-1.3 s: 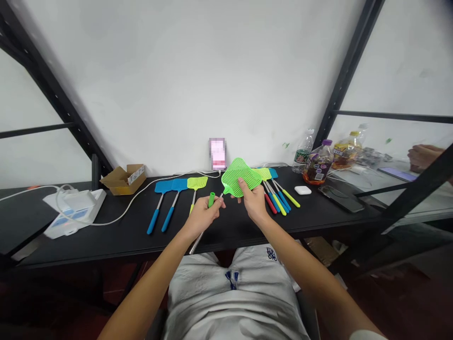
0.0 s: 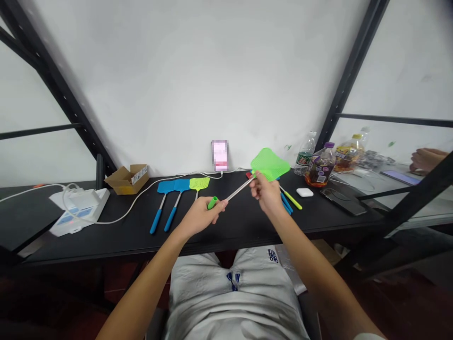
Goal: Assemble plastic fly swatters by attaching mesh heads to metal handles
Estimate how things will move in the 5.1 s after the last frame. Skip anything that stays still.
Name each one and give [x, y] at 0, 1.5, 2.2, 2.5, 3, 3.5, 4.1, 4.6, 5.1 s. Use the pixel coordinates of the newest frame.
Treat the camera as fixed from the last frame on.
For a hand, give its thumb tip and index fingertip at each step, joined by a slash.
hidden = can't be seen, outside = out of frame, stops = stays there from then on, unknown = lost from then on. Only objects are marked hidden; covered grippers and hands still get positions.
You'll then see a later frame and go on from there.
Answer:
green handle grip: [211, 205] [216, 207] [213, 212] [216, 206] [213, 206] [213, 207] [220, 212] [217, 216] [217, 208]
left hand: [228, 201]/[224, 214] [225, 207]/[219, 218] [221, 206]/[215, 219] [226, 205]/[221, 216] [221, 205]/[218, 216] [219, 204]/[219, 211] [227, 208]/[226, 220] [227, 208]/[224, 223] [227, 205]/[225, 211]

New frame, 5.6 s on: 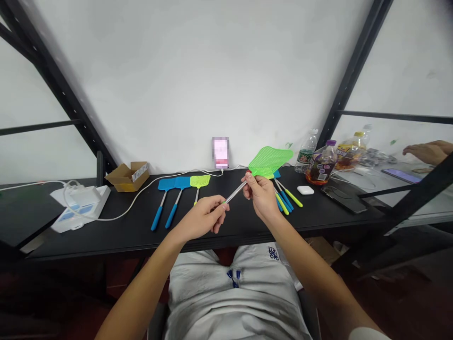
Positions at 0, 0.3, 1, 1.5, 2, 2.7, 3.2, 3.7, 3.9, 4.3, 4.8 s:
green mesh fly swatter with metal rod: [270, 161] [219, 129] [169, 180] [174, 182] stops
green handle grip: [219, 208] [188, 212] [148, 218] [161, 220] stops
yellow-green mesh swatter head: hidden [263, 172] [263, 172] [263, 173] [278, 127] [276, 152] [257, 156] [260, 172] [254, 173] [245, 177] [245, 172]
yellow-green handle grip: [282, 205] [282, 205] [282, 205] [286, 206] [287, 196] [226, 200] [203, 194] [217, 207] [224, 206] [225, 202] [217, 199]
silver metal rod: hidden hidden [270, 187] [272, 186] [279, 161] [245, 182] [226, 204] [229, 197] [214, 218] [207, 231] [196, 240]
left hand: [230, 206]/[228, 214] [209, 186]/[205, 190] [164, 199]/[159, 205] [173, 203]/[166, 206] [176, 193]/[168, 199] [227, 208]/[227, 215] [213, 198]/[212, 198] [228, 208]/[221, 216] [232, 206]/[227, 212] [231, 202]/[225, 214] [229, 200]/[225, 213]
right hand: [248, 174]/[243, 182] [246, 181]/[243, 183] [276, 192]/[279, 189] [276, 192]/[278, 188] [279, 168]/[277, 175] [241, 180]/[236, 187] [231, 188]/[229, 197] [249, 173]/[242, 180] [242, 178]/[237, 188] [231, 189]/[238, 205] [239, 184]/[234, 193]

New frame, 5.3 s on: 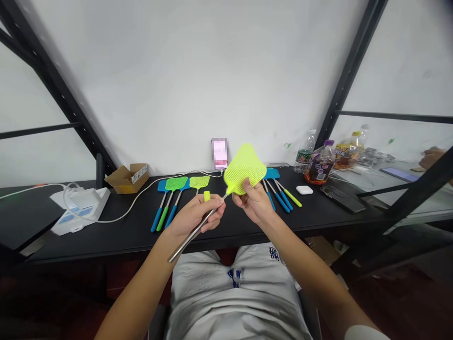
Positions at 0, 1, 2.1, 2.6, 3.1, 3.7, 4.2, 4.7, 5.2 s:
yellow-green mesh swatter head: [245, 169] [238, 196] [254, 169] [252, 168] [255, 171] [250, 170] [250, 169] [294, 162] [295, 163]
yellow-green handle grip: [207, 197] [224, 187] [229, 188] [229, 189] [232, 192] [232, 193] [233, 191] [226, 188] [228, 190]
silver metal rod: [197, 230] [223, 210] [221, 209] [221, 209] [221, 212] [220, 214] [222, 211] [249, 182] [250, 181]
left hand: [224, 201]/[220, 215] [230, 187]/[225, 194] [241, 189]/[232, 198] [240, 189]/[231, 199] [240, 192]/[234, 200] [238, 193]/[236, 198] [238, 191]/[237, 194] [232, 186]/[226, 197] [235, 190]/[229, 197]
right hand: [248, 174]/[241, 182] [238, 199]/[249, 195] [248, 175]/[249, 172] [246, 177]/[246, 183] [247, 177]/[247, 184] [245, 180]/[245, 188] [238, 184]/[238, 190] [275, 167]/[267, 173] [278, 166]/[269, 173]

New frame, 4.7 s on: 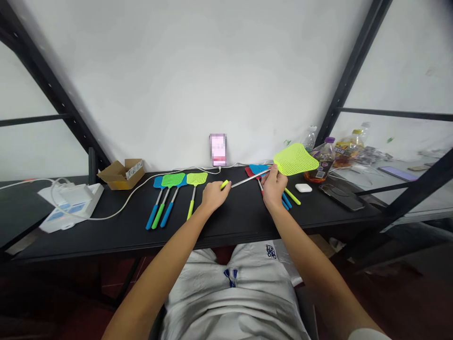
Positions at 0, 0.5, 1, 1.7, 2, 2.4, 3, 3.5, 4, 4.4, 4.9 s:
yellow-green mesh swatter head: [295, 160] [296, 160] [296, 155] [288, 159] [285, 158] [282, 159] [274, 163] [276, 162] [280, 158] [246, 141] [185, 175]
yellow-green handle grip: [224, 185] [227, 187] [233, 194] [226, 190] [226, 191] [225, 191] [226, 191] [229, 189] [233, 190] [213, 184] [170, 202]
silver metal rod: [248, 179] [249, 178] [254, 182] [247, 180] [245, 179] [243, 181] [240, 181] [244, 178] [250, 177] [225, 166] [175, 190]
left hand: [230, 183]/[224, 195] [233, 187]/[227, 195] [235, 196]/[230, 198] [233, 190]/[228, 197] [233, 191]/[227, 197] [232, 191]/[227, 197] [233, 190]/[227, 198] [234, 189]/[229, 197] [238, 191]/[234, 196] [214, 187]/[214, 194] [172, 202]/[169, 212]
right hand: [275, 164]/[267, 170] [278, 163]/[269, 171] [278, 165]/[269, 170] [262, 166]/[260, 175] [257, 166]/[257, 176] [252, 168]/[250, 176] [242, 174]/[243, 180] [240, 176]/[240, 181] [245, 172]/[246, 182] [248, 173]/[244, 182] [262, 188]/[270, 191]

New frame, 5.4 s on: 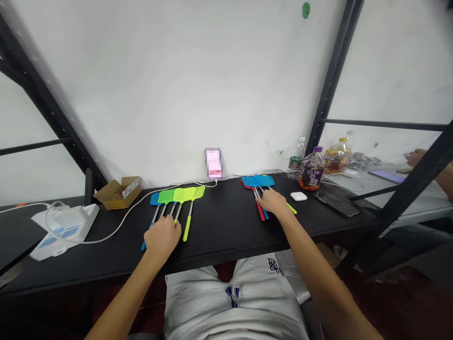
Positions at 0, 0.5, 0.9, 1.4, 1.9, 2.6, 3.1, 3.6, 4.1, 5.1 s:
blue mesh swatter head: [251, 181] [250, 181] [233, 171] [249, 164] [257, 166] [243, 166] [236, 177] [239, 185] [229, 191] [215, 201]
blue handle grip: [265, 213] [265, 213] [250, 214] [224, 216] [221, 220] [205, 220] [210, 226] [213, 228] [206, 223] [203, 223]
silver metal rod: [257, 194] [256, 194] [247, 185] [235, 193] [237, 196] [230, 214] [223, 212] [223, 216] [211, 236] [202, 258]
left hand: [176, 221]/[172, 226] [179, 219]/[174, 224] [199, 219]/[195, 216] [223, 225]/[219, 215] [221, 228]/[220, 238] [213, 228]/[214, 229] [222, 229]/[220, 231] [220, 231]/[217, 238] [217, 227]/[215, 233] [212, 223]/[214, 230]
right hand: [257, 199]/[263, 199] [258, 199]/[263, 199] [248, 192]/[255, 196] [223, 205]/[226, 206] [233, 189]/[232, 201] [231, 196]/[232, 210] [218, 208]/[219, 215] [238, 187]/[240, 192] [228, 199]/[229, 205] [221, 212]/[223, 221]

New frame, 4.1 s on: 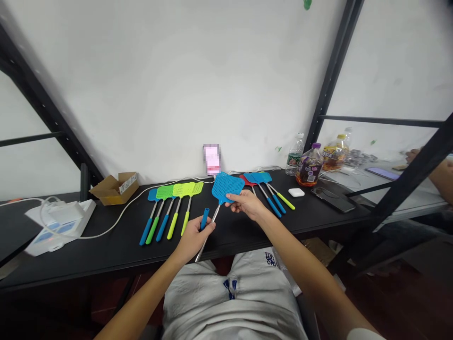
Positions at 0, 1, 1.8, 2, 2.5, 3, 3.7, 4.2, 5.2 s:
blue mesh swatter head: [227, 187] [214, 197] [211, 198] [212, 195] [219, 196] [216, 193] [223, 185] [220, 188] [217, 191]
blue handle grip: [205, 219] [201, 219] [200, 218] [202, 214] [205, 215] [195, 212] [196, 212] [198, 213] [201, 214]
silver metal rod: [209, 231] [200, 253] [197, 257] [200, 253] [202, 254] [191, 251] [202, 238] [202, 239] [202, 246]
left hand: [215, 223]/[213, 229] [211, 219]/[212, 226] [209, 221]/[206, 230] [210, 220]/[208, 228] [214, 218]/[212, 229] [207, 215]/[206, 228] [207, 212]/[212, 217] [209, 213]/[215, 216] [212, 215]/[216, 221]
right hand: [226, 195]/[227, 201] [219, 207]/[221, 217] [218, 209]/[230, 212] [217, 210]/[226, 212] [215, 205]/[213, 211] [217, 199]/[215, 202] [221, 195]/[218, 195] [220, 197]/[216, 196] [214, 205]/[214, 210]

